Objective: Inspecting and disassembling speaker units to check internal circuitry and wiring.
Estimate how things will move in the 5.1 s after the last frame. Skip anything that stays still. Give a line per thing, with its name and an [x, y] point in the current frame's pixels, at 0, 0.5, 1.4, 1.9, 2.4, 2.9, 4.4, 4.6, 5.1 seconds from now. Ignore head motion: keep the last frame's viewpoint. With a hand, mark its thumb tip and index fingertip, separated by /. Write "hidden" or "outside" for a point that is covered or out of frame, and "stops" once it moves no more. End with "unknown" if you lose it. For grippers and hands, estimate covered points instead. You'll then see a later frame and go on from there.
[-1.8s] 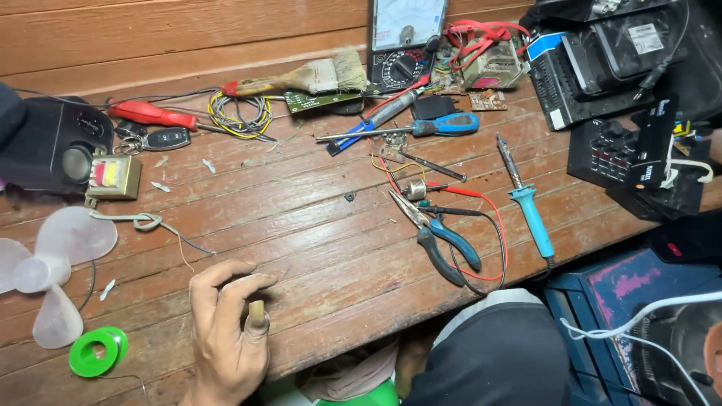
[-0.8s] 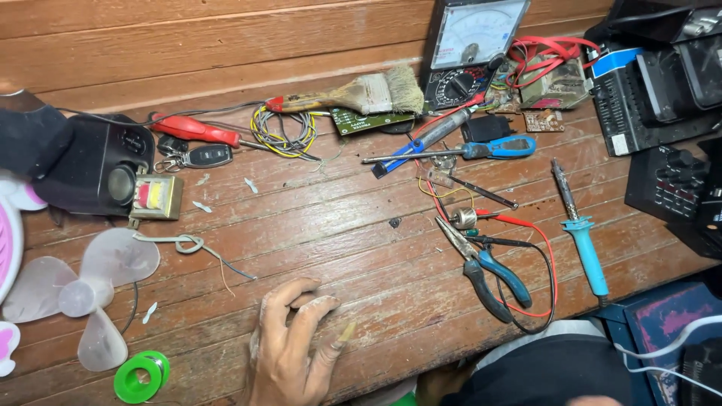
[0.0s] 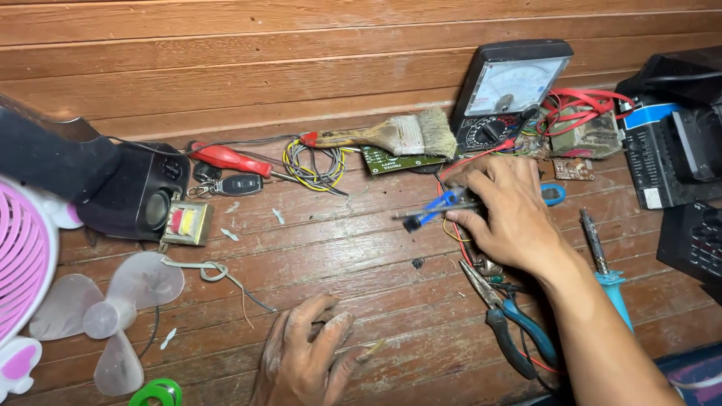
blue and silver desoldering pump: [449, 201] [557, 183] [482, 174] [492, 170] stops
blue-handled screwdriver: [468, 206] [468, 206] [468, 206] [488, 220] [512, 207] [525, 208] stops
blue and black needle-nose pliers: [502, 312] [502, 312] [502, 312] [502, 312] [502, 312] [493, 299] [552, 204] [557, 216] [559, 229]
right hand: [448, 213]/[454, 180] [551, 181]/[533, 170] [497, 205]/[502, 168] [490, 222]/[478, 215] [511, 206]/[506, 197] [484, 311]/[492, 264] [543, 211]/[557, 175] [538, 227]/[565, 187] [505, 313]/[512, 289]

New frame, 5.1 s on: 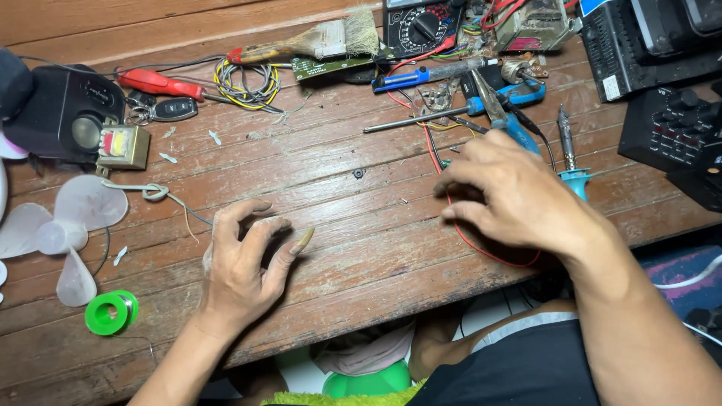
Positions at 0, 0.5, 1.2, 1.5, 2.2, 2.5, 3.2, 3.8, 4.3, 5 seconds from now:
red test lead: [496, 257] [470, 153] [473, 157] [464, 160] [465, 158] [525, 172] stops
left hand: [295, 240]/[283, 224] [301, 242]/[286, 226] [301, 242]/[288, 225] [300, 241]/[284, 226] [304, 244]/[289, 228] [306, 244]/[291, 228] [309, 248]/[293, 230] stops
right hand: [443, 212]/[449, 187] [445, 204]/[445, 188] [451, 197]/[465, 199] [479, 191]/[475, 177] [449, 215]/[458, 206] [420, 201]/[425, 198] [406, 191]/[405, 179] [386, 147]/[391, 133] [396, 154]/[406, 133] [392, 158]/[399, 137]

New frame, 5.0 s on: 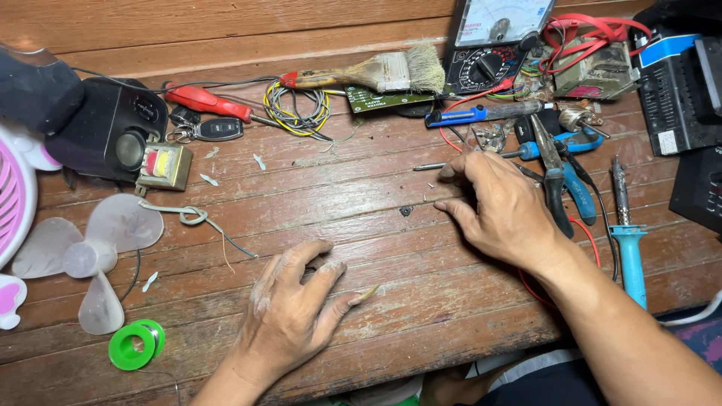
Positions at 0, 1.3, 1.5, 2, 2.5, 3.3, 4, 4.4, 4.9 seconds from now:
right hand: [443, 199]/[455, 179] [432, 191]/[444, 175] [435, 185]/[447, 173] [463, 179]/[473, 166] [466, 185]/[478, 174] [434, 180]/[442, 182] [439, 181]/[437, 184] [441, 178]/[442, 181] [423, 155]/[421, 159]

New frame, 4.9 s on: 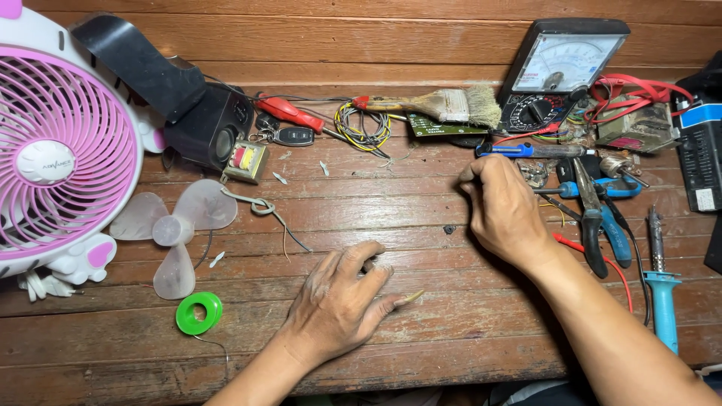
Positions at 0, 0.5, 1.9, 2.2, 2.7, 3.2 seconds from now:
right hand: [472, 179]/[470, 182] [462, 177]/[462, 174] [496, 219]/[501, 192] [493, 210]/[498, 186] [492, 202]/[493, 180] [518, 273]/[519, 247]

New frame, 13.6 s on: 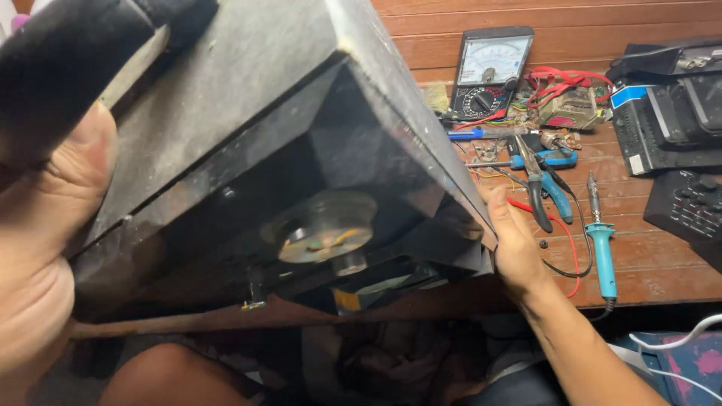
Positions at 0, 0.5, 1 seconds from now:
black speaker box with handle: [282, 169] [319, 150] [441, 113]
right hand: [498, 187]/[453, 176] [456, 200]/[459, 168] [498, 213]/[532, 177]

